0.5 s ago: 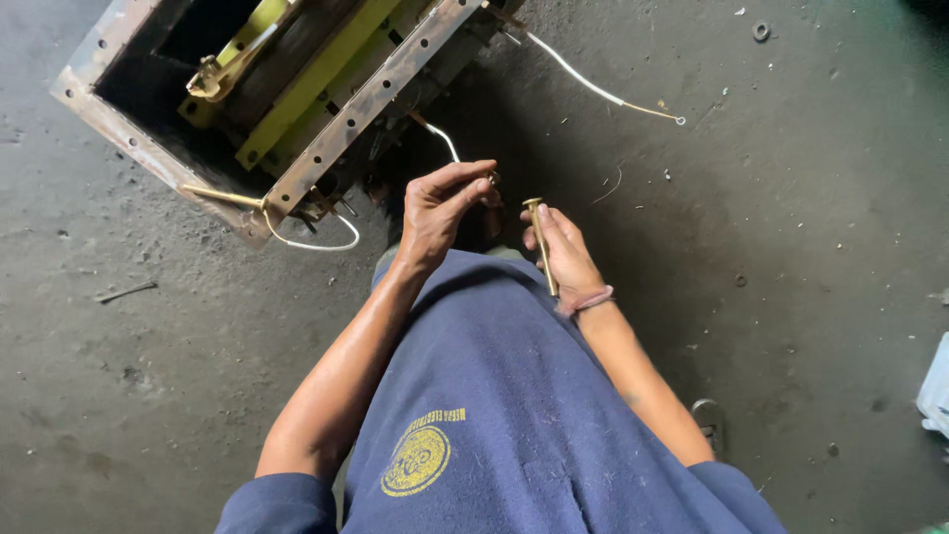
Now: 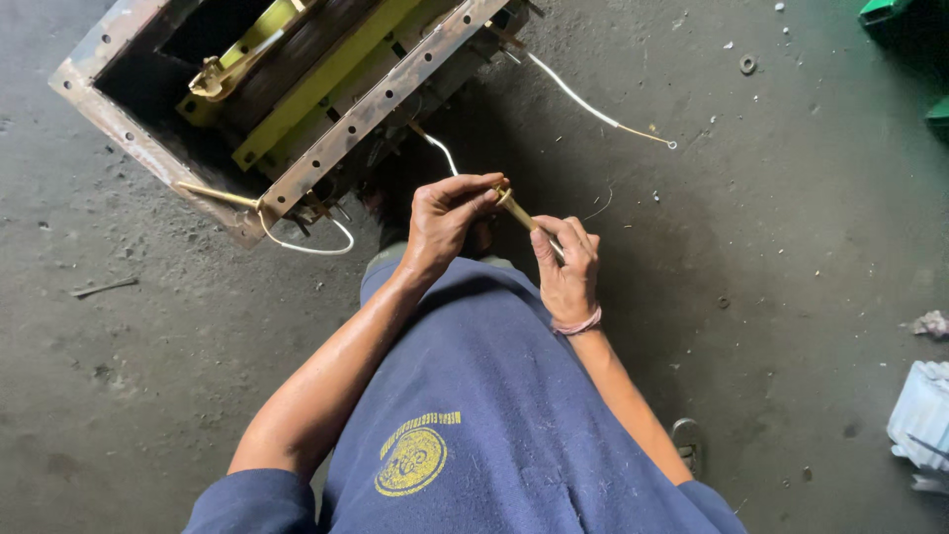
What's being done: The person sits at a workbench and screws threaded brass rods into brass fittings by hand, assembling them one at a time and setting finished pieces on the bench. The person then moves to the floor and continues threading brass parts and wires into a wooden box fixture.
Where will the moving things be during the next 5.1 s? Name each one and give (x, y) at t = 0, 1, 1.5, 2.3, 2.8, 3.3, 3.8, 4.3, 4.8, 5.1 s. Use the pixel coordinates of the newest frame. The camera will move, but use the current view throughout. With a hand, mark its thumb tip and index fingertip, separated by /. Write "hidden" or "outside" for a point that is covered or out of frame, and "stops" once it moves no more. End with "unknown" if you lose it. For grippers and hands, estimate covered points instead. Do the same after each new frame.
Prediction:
threaded brass rod with flange: (529, 223) (534, 245) (529, 244) (530, 247) (538, 247) (540, 244) (540, 244) (546, 238) (533, 229) (535, 216)
white sleeved lead wire: (451, 163) (457, 186) (453, 184) (452, 183) (450, 182) (451, 183) (450, 183) (450, 179) (439, 172) (437, 173)
left hand: (491, 193)/(499, 174) (505, 223)/(513, 207) (504, 213)/(511, 206) (496, 214)/(505, 191) (496, 214)/(505, 191) (499, 212)/(507, 188) (499, 212)/(508, 188) (501, 210)/(508, 187) (507, 200)/(513, 184) (498, 201)/(512, 169)
right hand: (533, 232)/(538, 223) (541, 232)/(529, 252) (536, 228)/(522, 252) (548, 243)/(541, 261) (564, 247)/(551, 263) (564, 245)/(550, 261) (564, 250)/(562, 260) (567, 252)/(567, 266) (560, 241)/(567, 278) (571, 214)/(582, 263)

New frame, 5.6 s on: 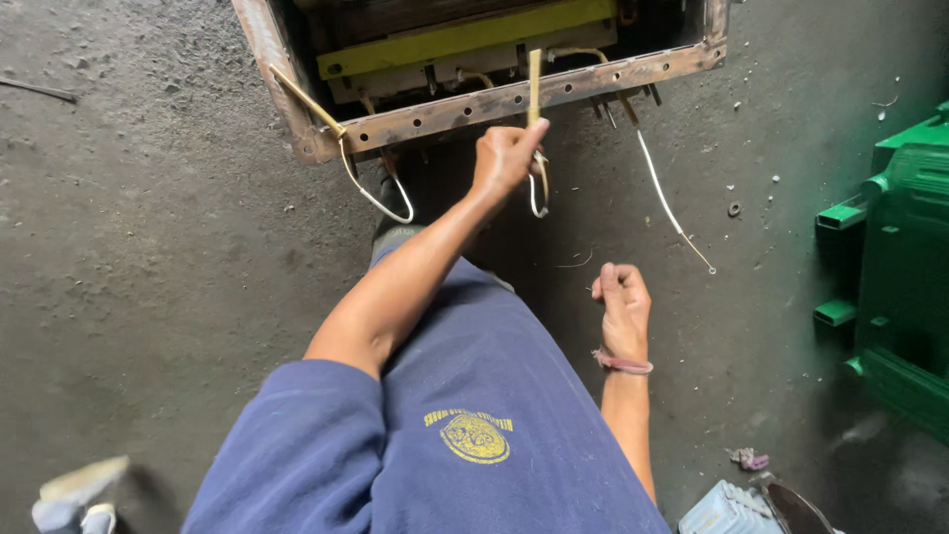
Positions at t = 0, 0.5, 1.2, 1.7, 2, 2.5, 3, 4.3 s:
threaded brass rod with flange: (534, 98) (499, 97) stops
threaded brass rod with flange: hidden hidden (266, 77) hidden hidden hidden hidden (629, 354)
left hand: (550, 114)/(544, 150) (507, 85)/(517, 131) (299, 172)/(310, 181) (362, 129)/(343, 104) (353, 102)/(353, 100) (358, 150)/(354, 150) (485, 367)/(489, 355) (648, 335)/(649, 330)
right hand: (612, 256)/(603, 271) (580, 265)/(585, 277) (557, 282)/(569, 304) (508, 349)/(521, 369) (480, 371)/(490, 389) (462, 426)/(470, 439) (500, 361)/(500, 370) (611, 360)/(601, 362)

